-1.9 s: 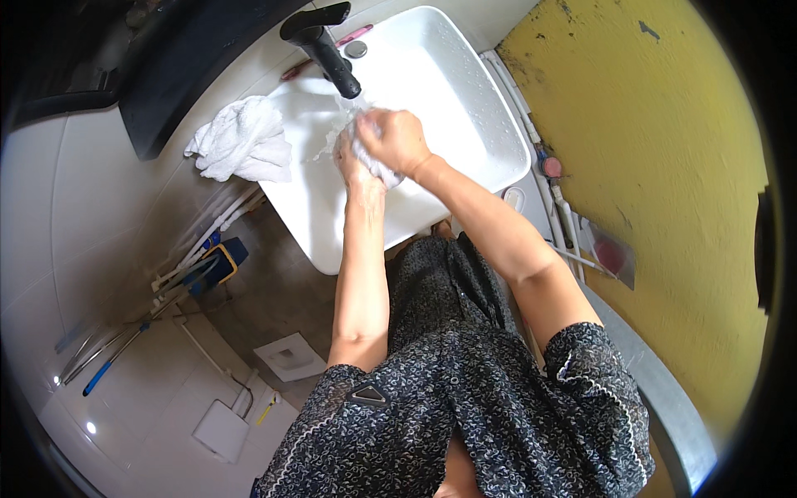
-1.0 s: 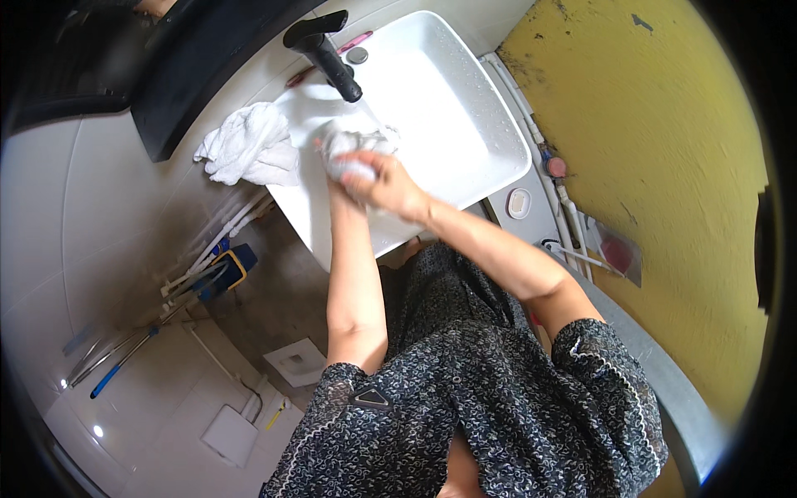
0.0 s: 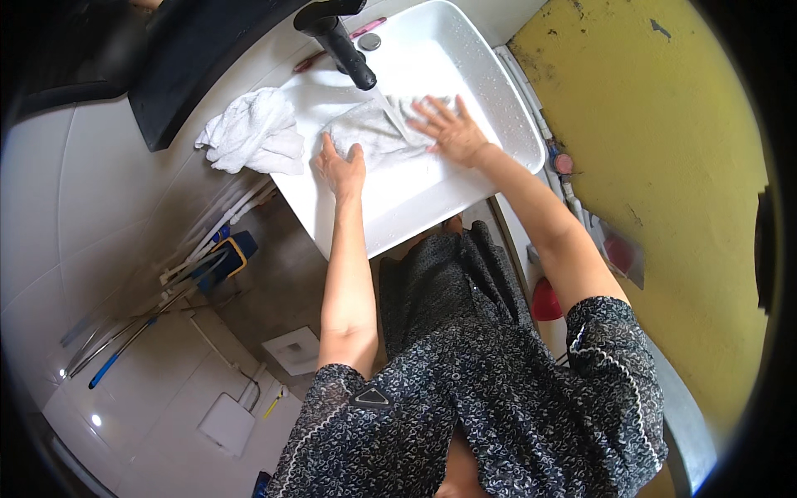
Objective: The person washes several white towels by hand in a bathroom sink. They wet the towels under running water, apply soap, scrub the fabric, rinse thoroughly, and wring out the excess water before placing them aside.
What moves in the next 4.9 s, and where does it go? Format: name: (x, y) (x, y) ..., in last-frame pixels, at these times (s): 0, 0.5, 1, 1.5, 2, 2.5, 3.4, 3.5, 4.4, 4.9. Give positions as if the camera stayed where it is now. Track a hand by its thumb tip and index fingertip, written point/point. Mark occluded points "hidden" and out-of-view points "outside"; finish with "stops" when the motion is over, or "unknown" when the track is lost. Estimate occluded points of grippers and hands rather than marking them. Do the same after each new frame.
white terry towel: (380, 132) (364, 154) (401, 141) (395, 138) (388, 139) (424, 75) (405, 136) (404, 139) (426, 115) (471, 144)
left hand: (359, 148)/(325, 136) (330, 117)/(363, 109) (379, 115)/(370, 112) (379, 179)/(364, 128) (397, 167)/(367, 121) (413, 131)/(403, 123) (392, 131)/(413, 115) (390, 128)/(418, 118) (445, 120)/(440, 122) (470, 145)/(492, 149)
right hand: (428, 147)/(413, 118) (362, 209)/(367, 182) (410, 112)/(418, 124) (437, 148)/(423, 110) (410, 127)/(412, 103) (454, 30)/(455, 22) (388, 110)/(388, 101) (388, 100)/(381, 110) (414, 94)/(409, 94) (501, 80)/(429, 91)

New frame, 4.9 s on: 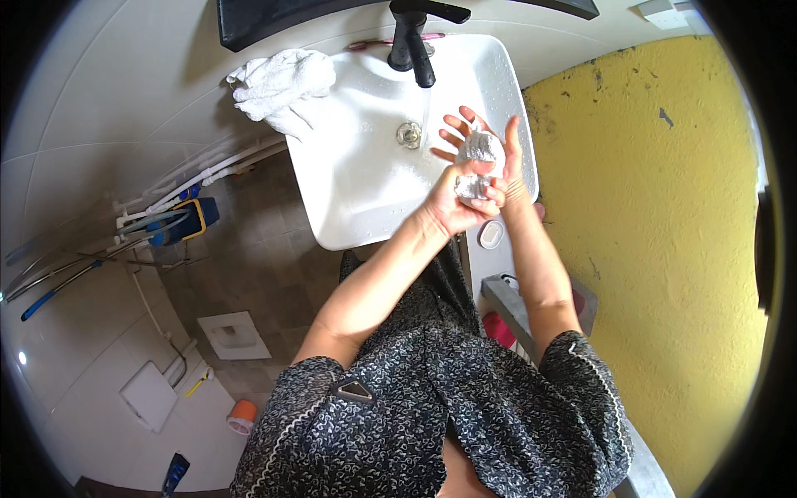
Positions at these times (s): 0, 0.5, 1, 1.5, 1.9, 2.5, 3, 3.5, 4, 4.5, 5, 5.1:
white terry towel: (477, 164) (497, 181) (484, 153) (469, 151) outside outside stops
white terry towel: (284, 88) (284, 88) (284, 88) (284, 88) (284, 88) (289, 92) (382, 148) (422, 142) (403, 156) (427, 122) (399, 154) (399, 159)
left hand: (486, 162)/(501, 171) (517, 190)/(514, 194) (495, 156)/(480, 152) (463, 175)/(447, 135) outside (296, 91)/(288, 74) (354, 116)/(376, 126) (375, 153)/(364, 135) (385, 185)/(376, 168) (335, 140)/(343, 128) (371, 182)/(351, 140) (373, 190)/(361, 154)
right hand: (521, 118)/(458, 109) (462, 111)/(459, 137) (497, 99)/(486, 117) (491, 105)/(477, 103) (470, 148)/(468, 140) (422, 182)/(416, 182) (453, 114)/(423, 114) (472, 150)/(469, 137) (465, 160)/(477, 169) (507, 106)/(491, 116) (439, 153)/(434, 116) (434, 170)/(422, 134)

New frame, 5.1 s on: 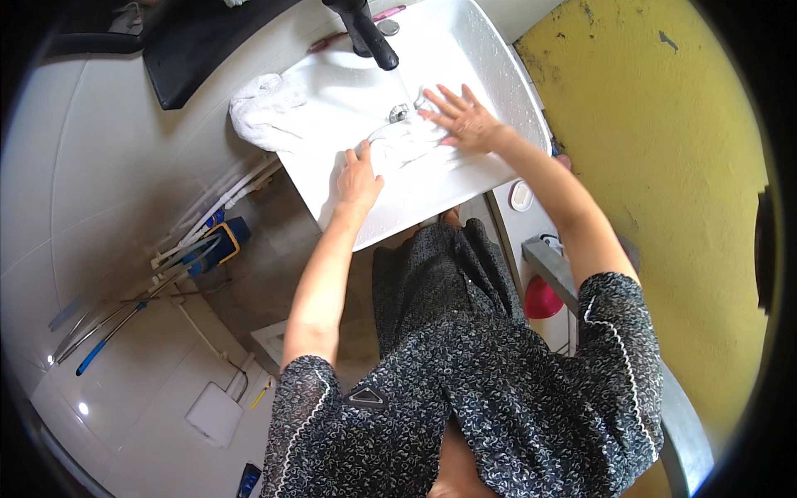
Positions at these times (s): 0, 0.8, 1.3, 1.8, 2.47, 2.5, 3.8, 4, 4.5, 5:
white terry towel: (402, 142) (370, 153) (402, 113) (424, 142) (258, 124) (249, 112) (272, 140) (293, 131) (262, 119) (245, 146)
white bar of soap: (522, 195) (522, 195) (522, 195) (522, 195) (522, 195) (522, 195) (532, 235) (502, 238) (249, 179) (162, 236)
left hand: (383, 179)/(363, 146) (336, 125)/(367, 115) (355, 108)/(360, 93) (389, 171)/(387, 167) (240, 196)/(237, 207) (218, 201)/(218, 211) (220, 194)/(219, 184) (232, 182)/(238, 171) (233, 159)/(271, 137) (219, 130)/(254, 99)
right hand: (441, 146)/(419, 112) (361, 202)/(364, 167) (438, 91)/(438, 88) (497, 146)/(496, 125) (503, 227)/(512, 222) (498, 222)/(508, 217) (543, 224)/(529, 208) (513, 223)/(500, 192) (267, 176)/(278, 161) (206, 239)/(201, 237)

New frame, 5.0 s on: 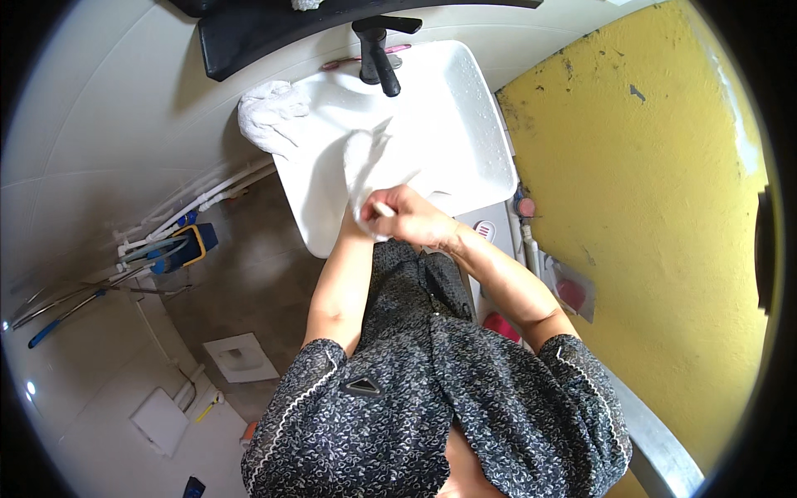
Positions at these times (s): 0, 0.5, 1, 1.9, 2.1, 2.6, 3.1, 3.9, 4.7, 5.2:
white terry towel: (380, 168) (348, 199) (339, 188) (332, 208) (337, 213) (335, 210) (311, 184) (315, 200) (314, 175) (321, 193)
left hand: (369, 151)/(392, 139) (331, 152)/(360, 139) (314, 132)/(343, 120) (299, 170)/(338, 148) (318, 164)/(351, 144) (310, 161)/(341, 135) (274, 162)/(322, 136) (282, 174)/(305, 142) (271, 181)/(300, 153) (284, 159)/(304, 127)
right hand: (376, 221)/(367, 218) (321, 138)/(315, 113) (376, 134)/(362, 153) (329, 170)/(326, 163) (311, 182)/(306, 164) (306, 167)/(306, 143) (377, 137)/(323, 169) (288, 166)/(293, 128) (359, 144)/(341, 122) (340, 132)/(339, 109)

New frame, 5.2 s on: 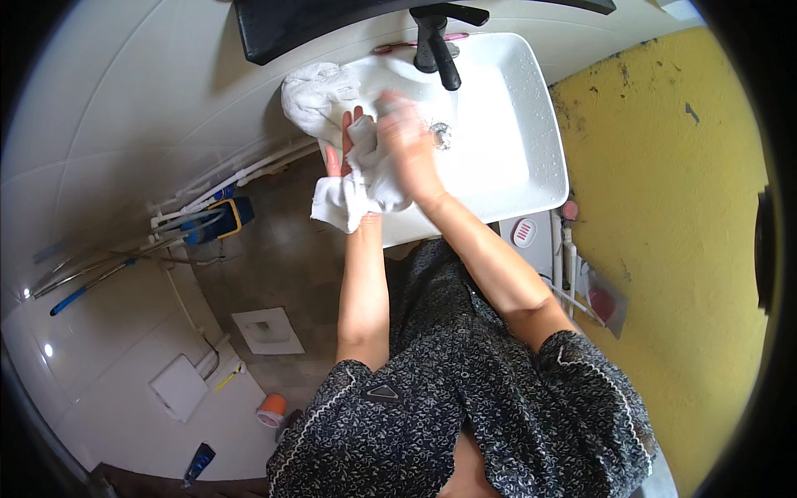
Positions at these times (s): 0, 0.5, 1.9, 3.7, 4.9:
white terry towel: (364, 181) (377, 181) (366, 193) (388, 142) (435, 125)
left hand: (327, 145)/(349, 113) (354, 152)/(371, 135) (341, 195)/(356, 176) (377, 131)/(391, 118) (415, 112)/(440, 111)
right hand: (385, 121)/(385, 97) (379, 105)/(379, 109) (395, 56)/(393, 47) (389, 119)/(388, 101) (437, 128)/(436, 107)

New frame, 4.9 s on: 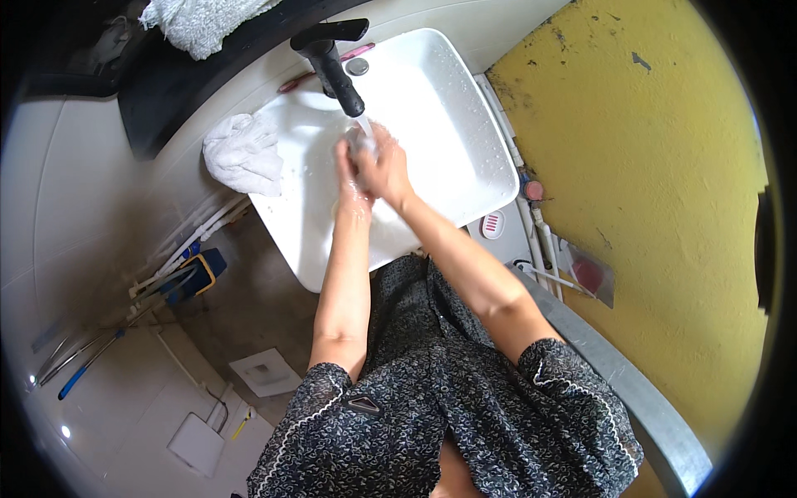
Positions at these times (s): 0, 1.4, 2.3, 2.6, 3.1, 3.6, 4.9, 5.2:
white terry towel: (361, 149) (359, 154) (354, 152) (357, 174) (379, 162) (378, 139) (376, 145) (355, 182)
left hand: (339, 140)/(366, 132) (316, 137)/(312, 118) (346, 146)/(369, 133) (347, 143)/(369, 132) (362, 134)/(376, 130) (344, 151)/(318, 120) (337, 139)/(349, 138) (347, 143)/(366, 138)
right hand: (361, 154)/(357, 132) (420, 180)/(423, 158) (352, 153)/(356, 129) (361, 154)/(359, 133) (376, 145)/(369, 125) (420, 101)/(417, 102) (400, 109)/(388, 105) (347, 183)/(350, 169)

